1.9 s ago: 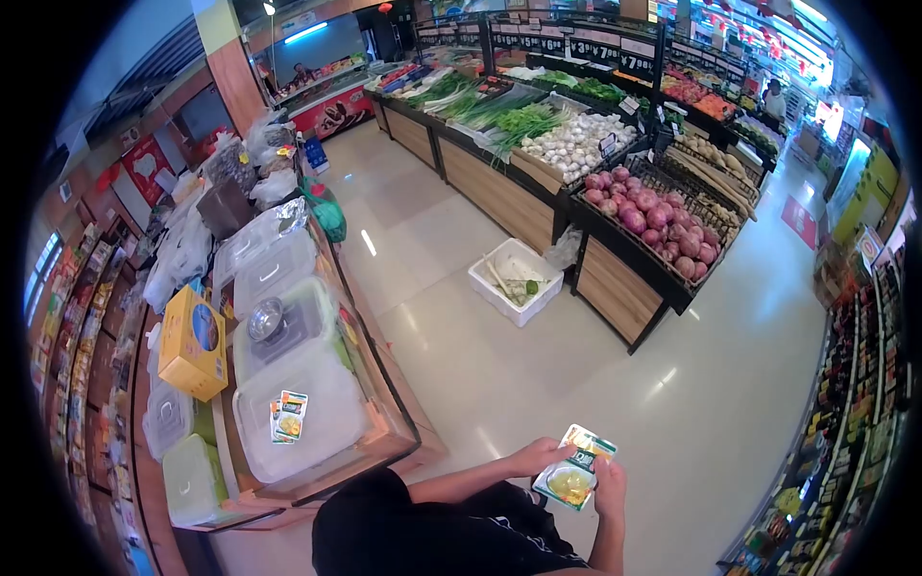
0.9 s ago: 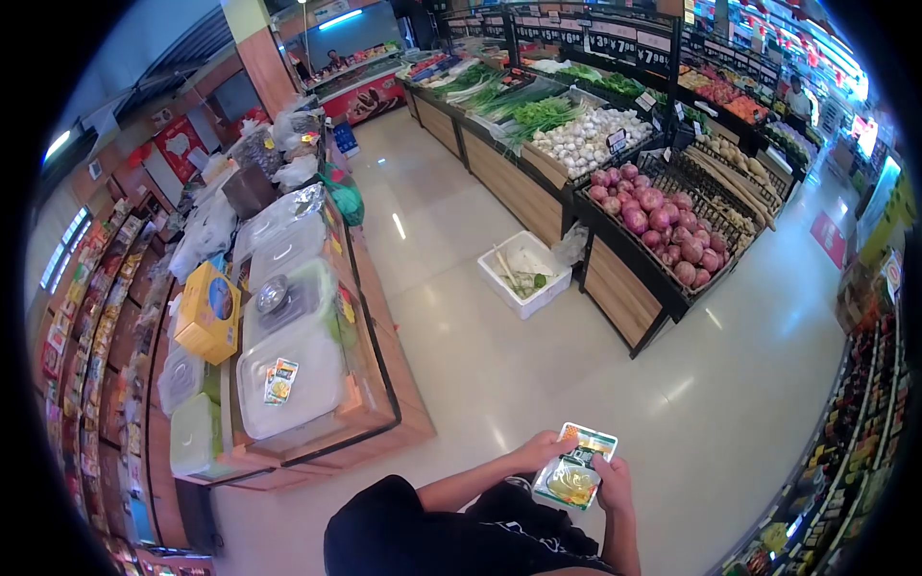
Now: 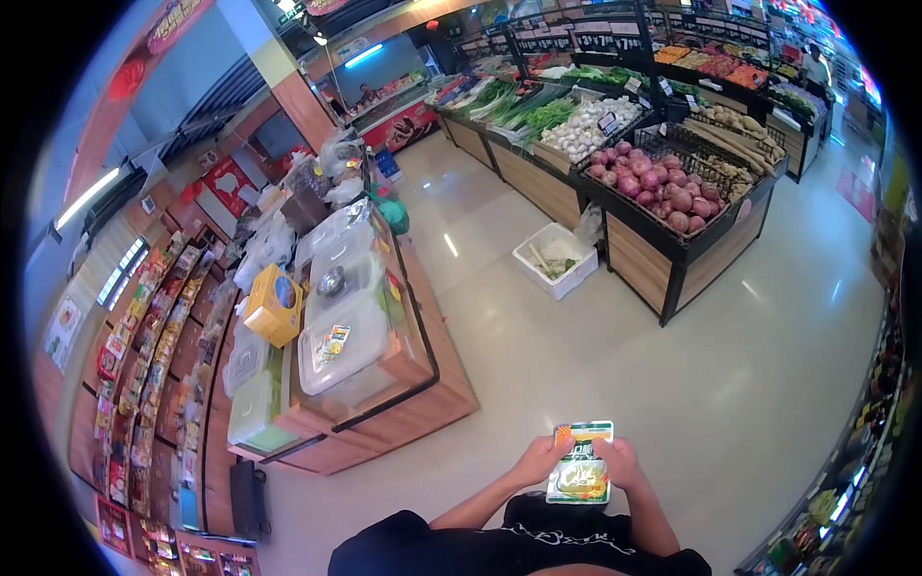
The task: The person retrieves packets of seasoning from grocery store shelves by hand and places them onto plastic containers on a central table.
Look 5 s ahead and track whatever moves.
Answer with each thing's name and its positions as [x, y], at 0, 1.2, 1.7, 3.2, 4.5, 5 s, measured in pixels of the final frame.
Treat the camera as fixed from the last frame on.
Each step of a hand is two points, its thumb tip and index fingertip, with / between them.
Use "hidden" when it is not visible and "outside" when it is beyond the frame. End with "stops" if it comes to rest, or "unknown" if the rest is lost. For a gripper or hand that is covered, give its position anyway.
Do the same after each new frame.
white and green seasoning packet with yellow picture: [581, 462] [596, 487] [599, 508] hidden hidden hidden
left hand: [570, 440]/[579, 449] [601, 467]/[614, 463] [606, 492]/[590, 499] unknown
right hand: [596, 444]/[584, 450] [620, 472]/[605, 475] [623, 510]/[607, 505] unknown

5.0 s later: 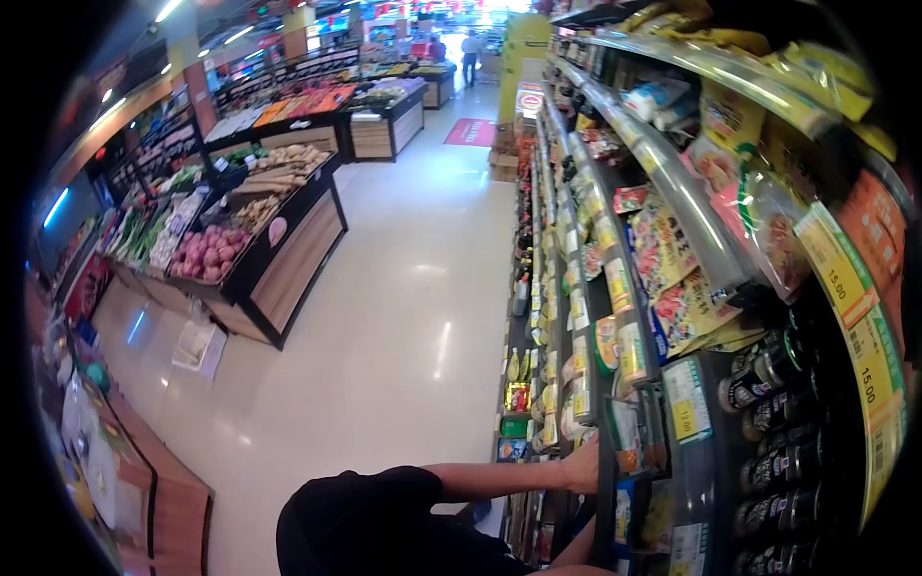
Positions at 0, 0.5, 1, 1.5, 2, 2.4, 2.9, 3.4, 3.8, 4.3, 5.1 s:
white and green seasoning packet with yellow picture: [98, 478] [98, 478] [98, 478] [98, 478] [98, 478] [98, 478] [98, 478] [96, 476] [98, 470] [110, 455] [164, 452]
left hand: [609, 485]/[626, 465] [360, 507]/[359, 496] [255, 568]/[252, 567] outside [151, 536]/[153, 538] [149, 523]/[152, 525] [113, 493]/[113, 495] [94, 481]/[92, 486] [93, 472]/[91, 476] [102, 457]/[108, 463] [144, 450]/[152, 463]
right hand: [617, 472]/[621, 475] [458, 472]/[470, 463] [235, 530]/[237, 513] [195, 537]/[195, 526] [144, 510]/[145, 501] [132, 493]/[135, 485] [105, 477]/[106, 469] [98, 482]/[101, 478] [97, 471]/[100, 473] [105, 453]/[108, 456] [158, 456]/[161, 457]

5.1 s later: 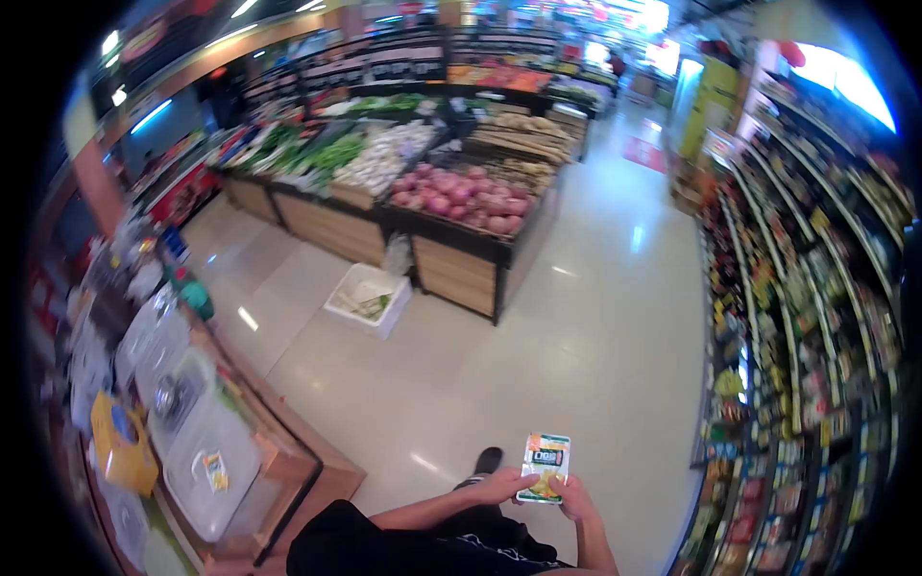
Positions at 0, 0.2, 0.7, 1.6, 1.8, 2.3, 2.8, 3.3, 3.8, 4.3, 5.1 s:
white and green seasoning packet with yellow picture: [545, 468] [593, 469] [739, 459] [838, 434] [837, 430] hidden hidden hidden hidden hidden hidden
left hand: [536, 477]/[534, 493] [589, 476]/[582, 489] [740, 456]/[729, 469] [839, 420]/[837, 422] [845, 416]/[845, 413] [824, 432]/[822, 430] [703, 493]/[698, 495] [592, 562]/[589, 559] [487, 574]/[478, 573] [359, 547]/[361, 546] [211, 478]/[199, 481]
right hand: [551, 479]/[541, 477] [602, 480]/[591, 478] [747, 467]/[739, 468] [840, 441]/[841, 439] [841, 437]/[841, 437] [846, 435]/[841, 440] [769, 443]/[771, 433] [627, 552]/[613, 536] outside/[492, 571] [370, 547]/[370, 545] [242, 498]/[236, 482]

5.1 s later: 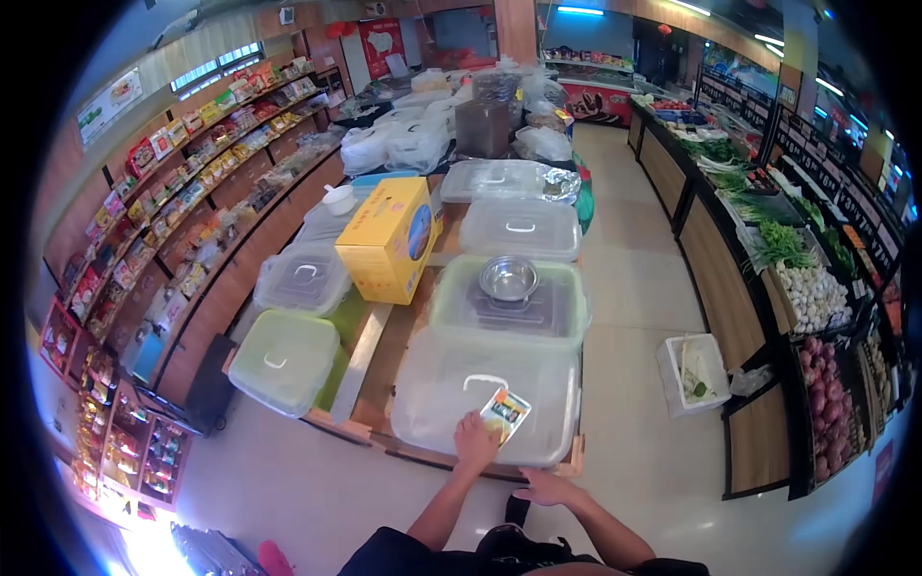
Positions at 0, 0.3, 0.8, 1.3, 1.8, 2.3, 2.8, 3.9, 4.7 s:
white and green seasoning packet with yellow picture: [503, 416] [508, 421] [592, 449] [663, 535] outside outside outside hidden hidden
left hand: [499, 434]/[479, 418] [506, 425]/[486, 413] [587, 432]/[581, 438] [669, 537]/[654, 547] outside outside unknown
right hand: [515, 494]/[520, 466] [510, 450]/[514, 445] [604, 448]/[591, 458] [682, 534]/[666, 538] outside outside unknown

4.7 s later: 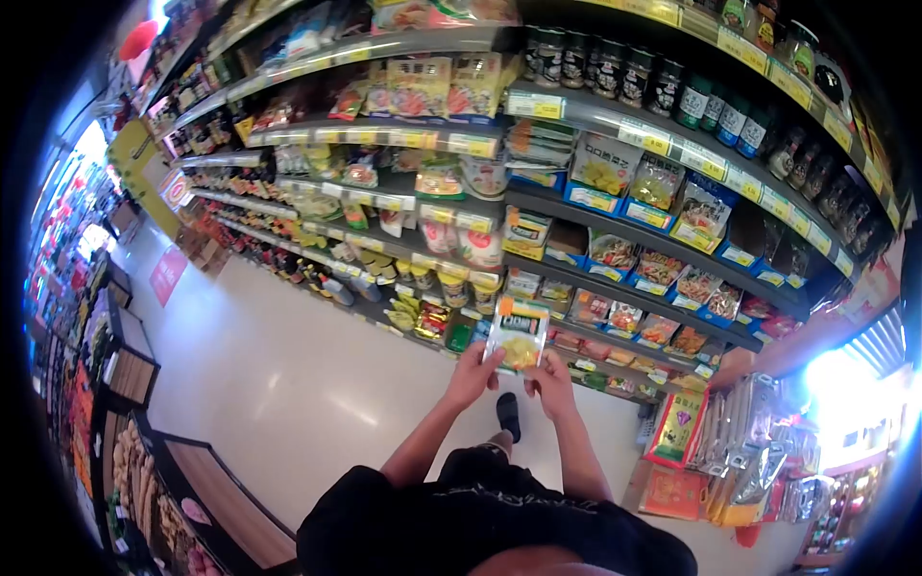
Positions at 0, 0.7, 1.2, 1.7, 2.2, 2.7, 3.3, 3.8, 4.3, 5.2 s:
white and green seasoning packet with yellow picture: [517, 336] [540, 230] [539, 237] [544, 234] [535, 229] [525, 228] [525, 228] hidden hidden hidden
green seasoning packet with mixed vegetable picture: hidden hidden hidden hidden hidden hidden hidden hidden [601, 248] outside
left hand: [501, 350]/[502, 355] [528, 216]/[519, 209] [519, 219]/[512, 210] [526, 214]/[524, 217] [536, 229]/[522, 224] [555, 266]/[546, 261] [586, 267]/[579, 261] [613, 254]/[597, 246] [614, 265]/[608, 250] outside
right hand: [527, 367]/[529, 362] [555, 222]/[558, 223] [556, 221]/[557, 221] [562, 228]/[562, 230] [561, 225]/[559, 233] [551, 213]/[550, 215] [610, 277]/[613, 266] [632, 270]/[630, 261] [631, 276]/[634, 261] outside

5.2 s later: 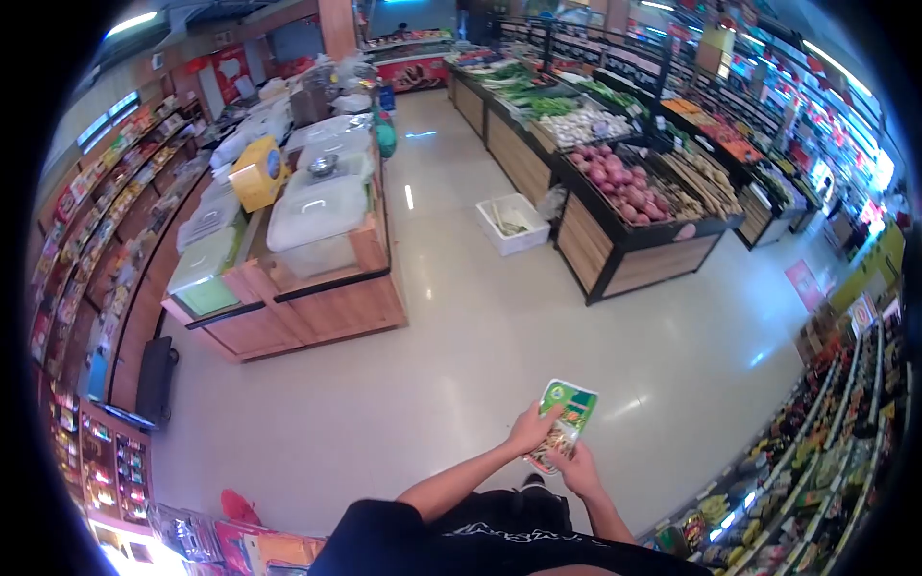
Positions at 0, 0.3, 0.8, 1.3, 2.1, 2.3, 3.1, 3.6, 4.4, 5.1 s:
green seasoning packet with mixed vegetable picture: [560, 425] [489, 395] [412, 273] [357, 249] [294, 213] [292, 208] [290, 195] [280, 194] [281, 201] hidden
left hand: [558, 407]/[546, 413] [477, 386]/[491, 398] [395, 283]/[399, 294] [345, 272]/[353, 278] [290, 229]/[299, 227] [288, 224]/[294, 231] [291, 211]/[282, 210] [285, 210]/[279, 204] [312, 228]/[312, 220] [264, 168]/[262, 155]
right hand: [549, 452]/[553, 436] [493, 414]/[491, 411] [434, 281]/[437, 296] [373, 247]/[380, 262] [311, 212]/[311, 229] [305, 207]/[308, 221] [299, 216]/[304, 212] [293, 216]/[300, 216] [339, 261]/[339, 264] [404, 395]/[405, 394]

